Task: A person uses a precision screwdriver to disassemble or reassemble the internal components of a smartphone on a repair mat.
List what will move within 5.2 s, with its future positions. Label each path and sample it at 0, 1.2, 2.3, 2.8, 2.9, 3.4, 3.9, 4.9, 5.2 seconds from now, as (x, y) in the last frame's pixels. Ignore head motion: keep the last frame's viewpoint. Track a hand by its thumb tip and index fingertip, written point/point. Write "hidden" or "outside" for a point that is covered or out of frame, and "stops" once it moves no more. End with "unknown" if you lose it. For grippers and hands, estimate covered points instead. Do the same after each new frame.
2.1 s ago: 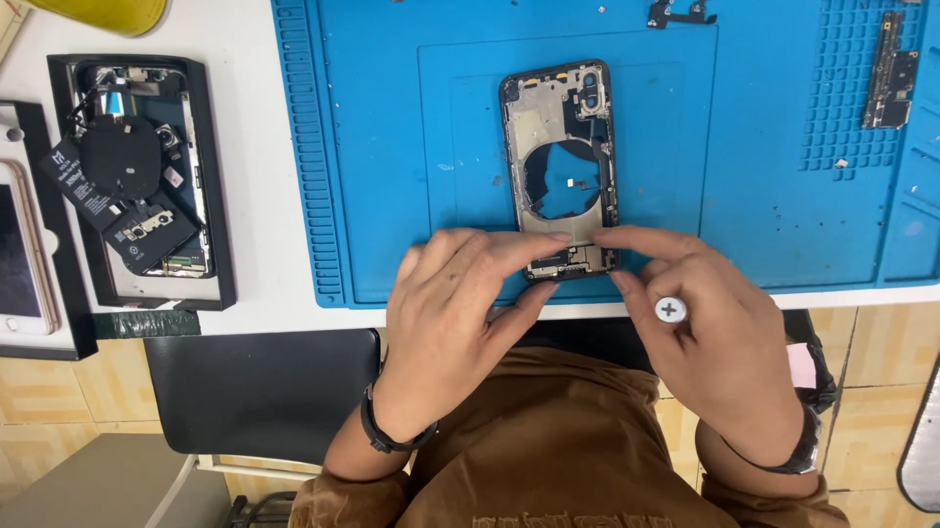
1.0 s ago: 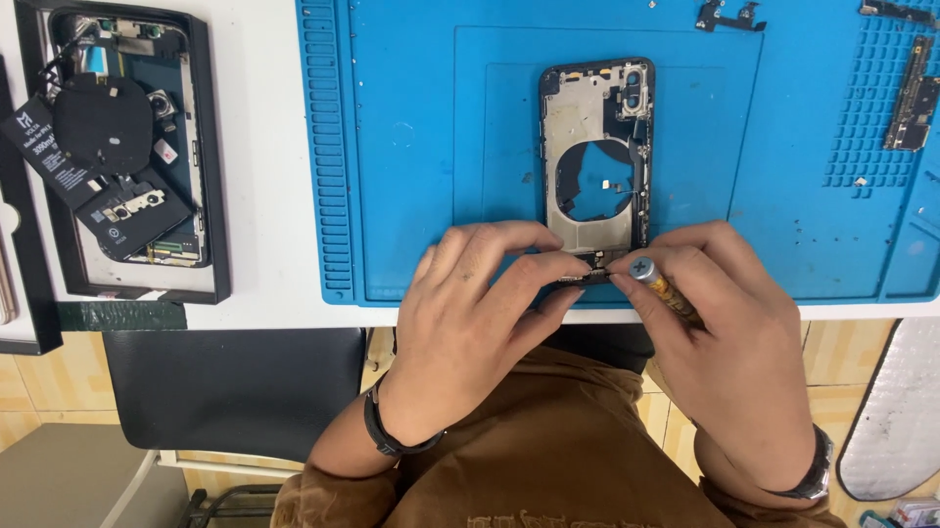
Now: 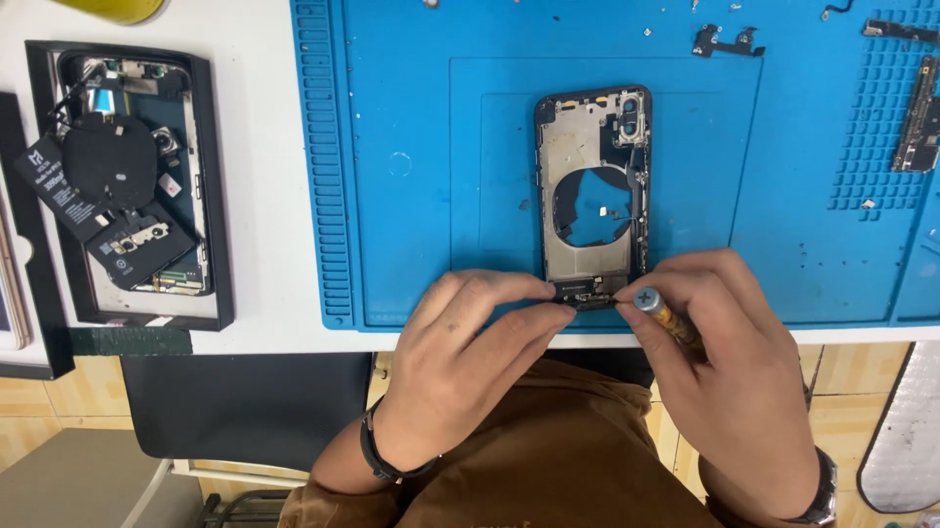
orange and silver precision screwdriver: (668, 320) (638, 336) outside outside outside outside outside outside outside
thin metal bracket: (593, 302) (593, 295) (909, 276) (879, 259) (869, 261) (886, 266) (886, 266) outside outside
left hand: (557, 326)/(566, 309) (574, 303)/(569, 287) outside unknown
right hand: (631, 309)/(633, 292) (649, 314)/(620, 298) outside outside outside outside outside outside outside

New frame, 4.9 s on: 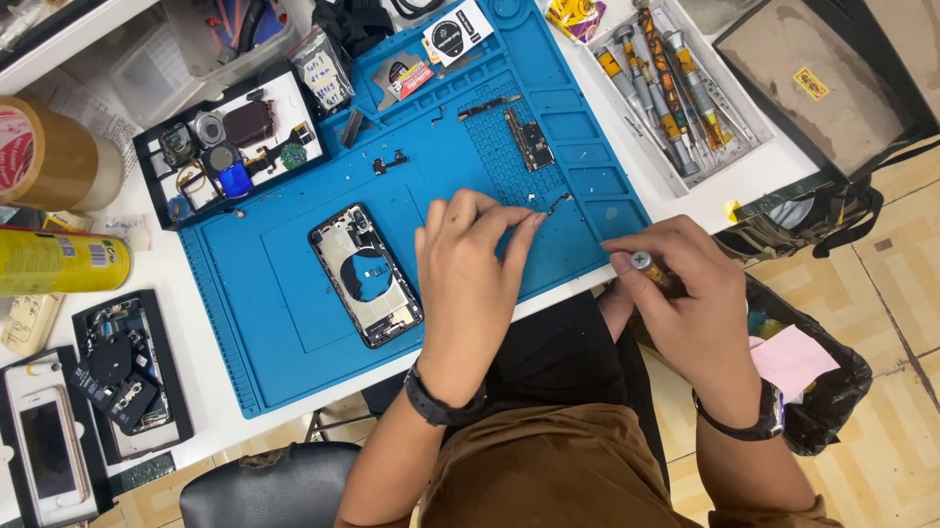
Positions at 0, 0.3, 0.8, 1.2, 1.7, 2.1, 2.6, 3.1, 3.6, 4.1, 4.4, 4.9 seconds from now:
orange and silver precision screwdriver: (656, 273) (675, 292) (638, 226) (593, 162) (588, 163) (527, 273) (449, 413) (461, 360) (471, 359) (473, 359) (466, 334) (428, 333)
thin metal bracket: (554, 207) (544, 248) (535, 268) (531, 210) stops
left hand: (538, 220)/(533, 219) (528, 244)/(534, 258) (515, 261)/(534, 268) (443, 215)/(455, 203) (472, 222)/(483, 223) (281, 337)/(274, 313) (351, 341)/(338, 317) (346, 332)/(337, 313) (349, 329)/(341, 311) (352, 326)/(343, 310) (349, 327)/(334, 299) (340, 319)/(327, 307)
right hand: (615, 257)/(610, 243) (602, 247)/(602, 227) (570, 244)/(577, 232) (554, 195)/(557, 162) (551, 190)/(568, 179) unknown

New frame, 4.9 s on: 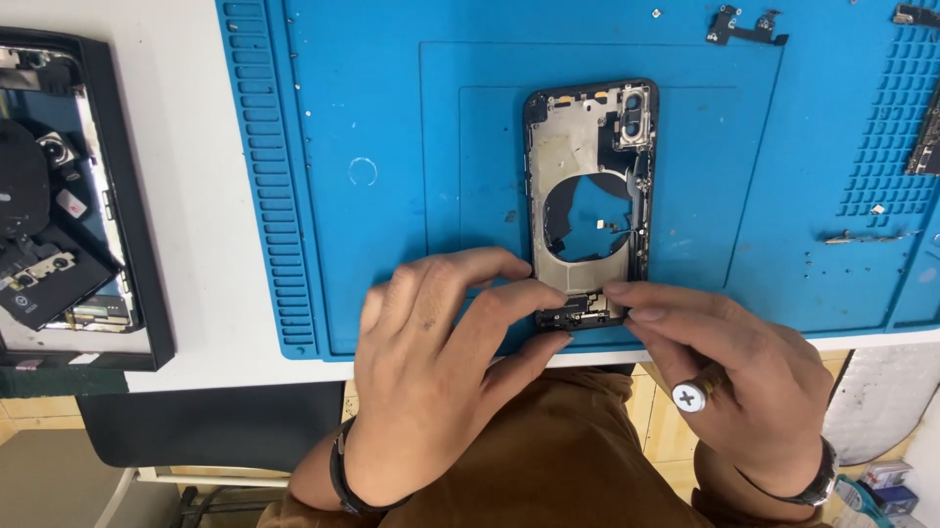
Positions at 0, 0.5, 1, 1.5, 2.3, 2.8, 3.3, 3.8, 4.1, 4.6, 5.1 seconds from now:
orange and silver precision screwdriver: (693, 392) (710, 385) (684, 400) (676, 391) (681, 373) (694, 374) (746, 421) (709, 414) (664, 430) (671, 433) (844, 399)
left hand: (563, 320)/(545, 289) (559, 313)/(535, 294) (561, 311)/(529, 299) (559, 316)/(524, 306) (562, 317)/(593, 286) (553, 316)/(591, 292) (550, 319)/(579, 279) (557, 317)/(581, 271) (561, 313)/(590, 269) (557, 318)/(580, 273) (560, 308)/(579, 271)
right hand: (640, 331)/(644, 309) (666, 327)/(670, 313) (628, 345)/(637, 314) (645, 320)/(633, 323) (634, 335)/(662, 341) (630, 333)/(689, 359) (661, 355)/(740, 393) (639, 343)/(715, 387) (615, 344)/(670, 368) (620, 353)/(667, 368) (805, 393)/(857, 415)

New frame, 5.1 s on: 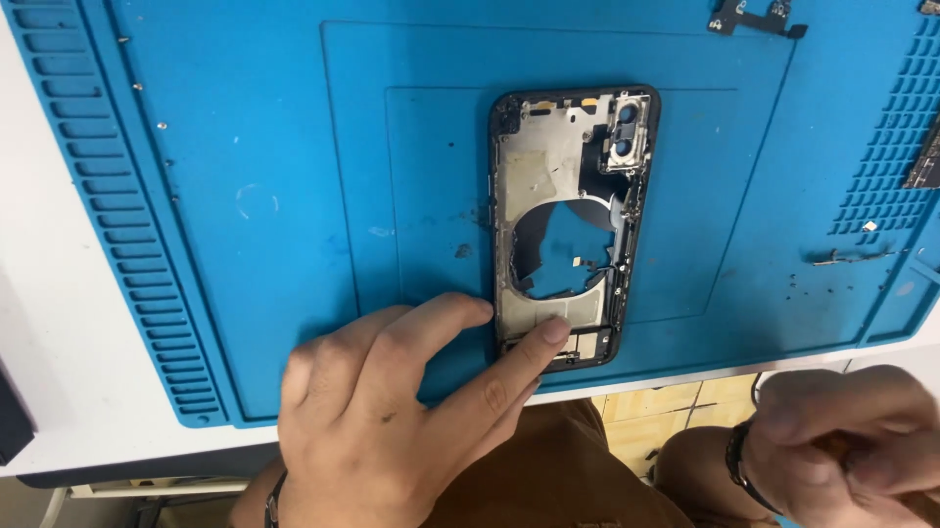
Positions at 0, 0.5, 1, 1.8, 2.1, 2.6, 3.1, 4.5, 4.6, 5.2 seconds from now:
orange and silver precision screwdriver: (840, 447) (780, 472) (724, 495) (630, 478) (615, 464) (648, 444) (654, 439) outside outside outside
silver and black speaker module: (589, 345) (589, 345) (589, 345) (589, 345) (603, 349) (593, 353) (580, 369) outside outside outside
left hand: (534, 355)/(557, 320) (553, 344)/(574, 319) (550, 355)/(567, 322) (536, 370)/(556, 328) (539, 381)/(555, 337) (530, 370)/(542, 341) (515, 356)/(538, 352) (528, 414)/(564, 416) (539, 427)/(579, 419) (580, 434)/(640, 421)
right hand: (797, 437)/(855, 466) (680, 425)/(703, 422) (648, 423)/(657, 412) (601, 400)/(622, 400) (610, 389)/(637, 413) (643, 383)/(662, 421) (629, 380)/(661, 422) (871, 503)/(866, 485) outside outside

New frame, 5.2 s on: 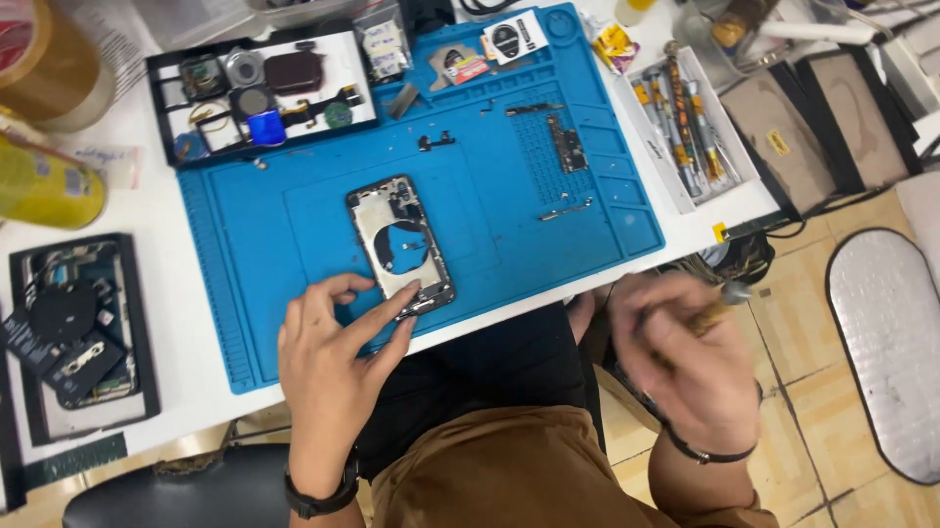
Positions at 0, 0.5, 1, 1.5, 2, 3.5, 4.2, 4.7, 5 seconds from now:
orange and silver precision screwdriver: (711, 311) (759, 242) (755, 253) (697, 225) hidden (465, 287) (457, 280) (459, 283) (452, 286)
silver and black speaker module: (613, 266) (698, 244) (678, 269) (649, 220) (639, 225) stops
left hand: (406, 317)/(412, 285) (410, 318)/(413, 280) (414, 316)/(417, 280) (417, 314)/(417, 278) (407, 303)/(395, 274) (394, 295)/(380, 274) (396, 294)/(383, 276) (402, 299)/(392, 282) (401, 302)/(395, 293)
right hand: (649, 313)/(634, 307) (703, 235)/(708, 244) (691, 253)/(694, 263) (651, 219)/(651, 214) unknown

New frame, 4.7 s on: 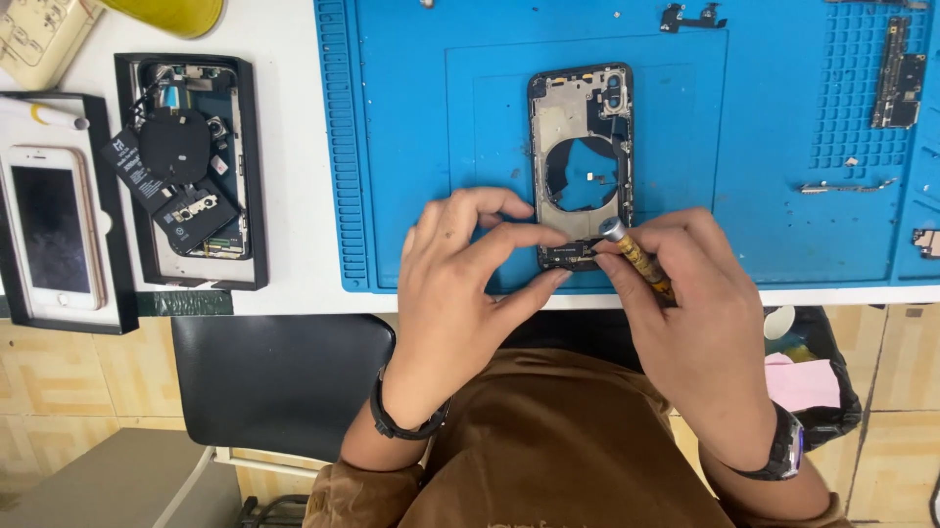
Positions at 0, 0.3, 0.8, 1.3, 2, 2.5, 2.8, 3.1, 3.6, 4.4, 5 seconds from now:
orange and silver precision screwdriver: (637, 260) (627, 261) (646, 262) (651, 430) (854, 310) (787, 218) (858, 363) (600, 348) hidden hidden outside
black rectangular vibration motor: (570, 254) (565, 261) (554, 259) (586, 351) (773, 249) (728, 183) (742, 183) stops
left hand: (565, 267)/(559, 240) (561, 268)/(557, 255) (556, 263)/(548, 259) (608, 369)/(602, 352) outside unknown
right hand: (607, 258)/(627, 251) (595, 262)/(615, 244) (618, 253)/(632, 248) (654, 395)/(643, 364) (825, 281)/(829, 269) (783, 203)/(777, 191) (791, 319)/(789, 309) (607, 351)/(609, 343) (610, 327)/(615, 316) (615, 321)/(621, 309) outside

